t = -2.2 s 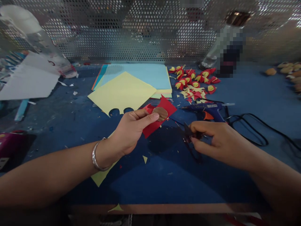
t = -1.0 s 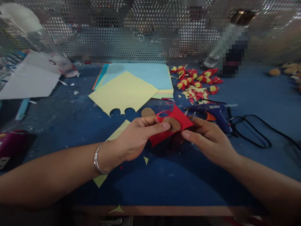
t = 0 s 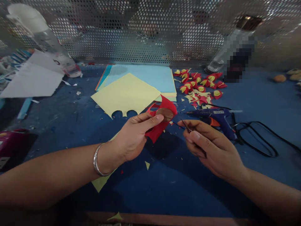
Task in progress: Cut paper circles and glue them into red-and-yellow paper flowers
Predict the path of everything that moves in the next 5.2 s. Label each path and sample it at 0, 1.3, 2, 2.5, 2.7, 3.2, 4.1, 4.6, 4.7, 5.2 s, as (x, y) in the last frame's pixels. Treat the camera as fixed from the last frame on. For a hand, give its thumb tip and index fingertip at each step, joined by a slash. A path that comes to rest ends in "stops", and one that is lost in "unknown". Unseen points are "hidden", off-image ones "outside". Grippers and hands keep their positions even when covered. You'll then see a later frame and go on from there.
small metal thread snips: (188, 128) (184, 128) (184, 127) (183, 128) (184, 128) (184, 130) (183, 131) (183, 132) (182, 132) (185, 131)
red paper piece with cutouts: (161, 118) (167, 120) (167, 120) (169, 119) (169, 119) (168, 119) (167, 122) (166, 122) (165, 122) (162, 122)
smaller brown cardboard disc: (165, 115) (168, 121) (168, 122) (168, 124) (168, 124) (167, 127) (167, 129) (167, 130) (167, 130) (166, 132)
left hand: (167, 114)/(168, 113) (173, 119)/(175, 125) (172, 120)/(171, 125) (171, 124)/(172, 126) (173, 124)/(174, 129) (169, 128)/(169, 131) (170, 131)/(168, 136) (168, 133)/(167, 138) (168, 133)/(165, 140) (168, 135)/(166, 141)
right hand: (189, 131)/(180, 128) (187, 130)/(179, 133) (188, 130)/(181, 133) (189, 131)/(180, 134) (189, 132)/(180, 133) (187, 133)/(178, 132) (186, 134)/(177, 135) (186, 135)/(177, 136) (185, 135)/(176, 136) (189, 135)/(178, 133)

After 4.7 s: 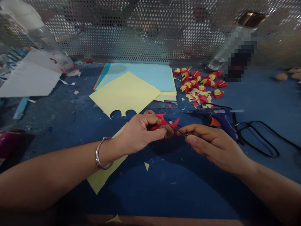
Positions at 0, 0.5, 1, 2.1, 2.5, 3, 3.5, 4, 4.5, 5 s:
small metal thread snips: (182, 132) (185, 132) (186, 134) (191, 135) (185, 132) (186, 136) stops
red paper piece with cutouts: (165, 122) (162, 122) (169, 128) (159, 126) (154, 121) (161, 125) (161, 125) (162, 125) (167, 119) (170, 119)
smaller brown cardboard disc: (166, 131) (166, 133) (173, 142) (175, 138) (169, 131) (173, 140) stops
left hand: (167, 134)/(165, 140) (168, 135)/(165, 142) (176, 145)/(168, 145) (185, 140)/(181, 145) (174, 132)/(174, 137) (192, 149)/(179, 140) (187, 146)/(176, 139) (189, 151)/(174, 143) (185, 142)/(177, 142) (183, 143)/(178, 145)
right hand: (185, 136)/(176, 136) (189, 135)/(178, 133) (175, 141)/(180, 142) (186, 142)/(180, 142) (189, 138)/(182, 144) (190, 142)/(185, 150) (191, 140)/(186, 151) (190, 142)/(189, 154) (192, 143)/(192, 153) (190, 143)/(192, 153)

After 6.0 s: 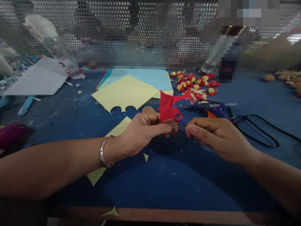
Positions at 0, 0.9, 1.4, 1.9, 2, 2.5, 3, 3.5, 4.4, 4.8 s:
red paper piece with cutouts: (169, 105) (172, 107) (172, 107) (176, 108) (176, 108) (173, 107) (182, 108) (180, 102) (193, 114) (192, 116)
smaller brown cardboard disc: (170, 126) (169, 126) (170, 126) (169, 128) (169, 128) (166, 125) (170, 127) (167, 119) (170, 126) (170, 126)
left hand: (178, 129)/(176, 127) (176, 129)/(176, 126) (177, 129)/(177, 127) (175, 132)/(177, 130) (175, 133)/(177, 130) (173, 130)/(173, 129) (178, 133)/(177, 131) (174, 118)/(170, 122) (180, 128)/(176, 130) (180, 128)/(177, 130)
right hand: (186, 127)/(190, 141) (185, 128)/(191, 140) (185, 128)/(191, 140) (186, 128)/(191, 141) (185, 129)/(191, 141) (187, 129)/(191, 136) (176, 128)/(179, 132) (183, 124)/(185, 135) (185, 127)/(187, 142) (185, 129)/(189, 142)

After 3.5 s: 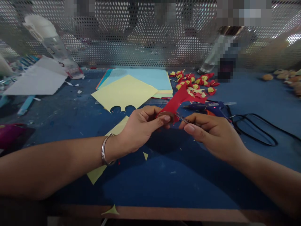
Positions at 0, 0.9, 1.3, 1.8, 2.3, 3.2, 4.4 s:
red paper piece with cutouts: (180, 100) (192, 113) (191, 114) (191, 114) (194, 115) (196, 118) (196, 121)
smaller brown cardboard disc: (166, 117) (169, 125) (170, 124) (169, 124) (169, 123) (170, 127) (171, 131)
left hand: (173, 117)/(170, 121) (179, 126)/(175, 128) (179, 126)/(176, 129) (182, 126)/(176, 131) (182, 127)/(175, 132) (180, 130)/(166, 138) (178, 136)/(165, 141)
right hand: (182, 123)/(185, 133) (185, 126)/(186, 140) (184, 127)/(188, 141) (185, 126)/(189, 141) (185, 126)/(191, 141) (185, 128)/(195, 141) (185, 132)/(179, 135)

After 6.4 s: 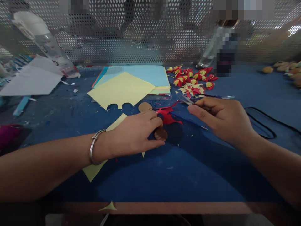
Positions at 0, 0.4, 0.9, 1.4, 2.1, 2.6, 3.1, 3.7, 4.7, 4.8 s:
small metal thread snips: (190, 103) (190, 111) (188, 112) (186, 113) (183, 117) hidden hidden hidden hidden hidden
smaller brown cardboard disc: (161, 134) (146, 107) (140, 110) stops
larger brown cardboard disc: (145, 107) (145, 107) (145, 107) (145, 107) (145, 107) hidden hidden hidden (139, 92) (144, 86)
yellow paper sheet with round cutouts: (121, 90) (121, 90) (121, 90) (130, 88) (132, 84) (190, 91) (196, 95) (196, 91) (213, 79) (214, 78)
left hand: (163, 143)/(157, 133) (150, 110)/(143, 105) (126, 109)/(126, 106) (121, 101)/(128, 95) (135, 87)/(136, 89) (158, 115)/(154, 121) (158, 120)/(162, 124) (153, 110)/(157, 113) (139, 88)/(138, 87) (143, 82)/(142, 84)
right hand: (186, 108)/(194, 118) (184, 115)/(192, 120) (182, 118)/(188, 119) (182, 120)/(187, 120) (176, 123)/(184, 124) unknown

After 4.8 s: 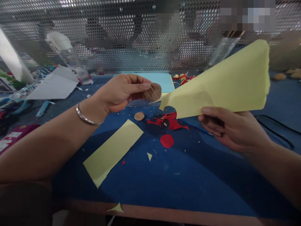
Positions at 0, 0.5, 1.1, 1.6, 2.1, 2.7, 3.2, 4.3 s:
small metal thread snips: hidden hidden (188, 138) (186, 120) (192, 119) (193, 114) (211, 110) (216, 107)
larger brown cardboard disc: (152, 92) (174, 112) (162, 103) (167, 118) (170, 111) (169, 107) (176, 114) (180, 113)
yellow paper sheet with round cutouts: (222, 86) (216, 90) (186, 98) (187, 99) (180, 98) (180, 96) (185, 105) (182, 101)
left hand: (152, 89)/(151, 90) (168, 105)/(163, 108) (161, 94)/(155, 100) (176, 114)/(164, 113) (170, 105)/(155, 97) (167, 100)/(150, 96) (175, 108)/(158, 107) (175, 107)/(171, 117)
right hand: (200, 108)/(202, 121) (193, 113)/(196, 128) (176, 146)/(186, 149) (172, 131)/(182, 114) (178, 125)/(188, 119) (179, 119)/(185, 126) (182, 115)/(199, 122) (186, 112)/(204, 118)

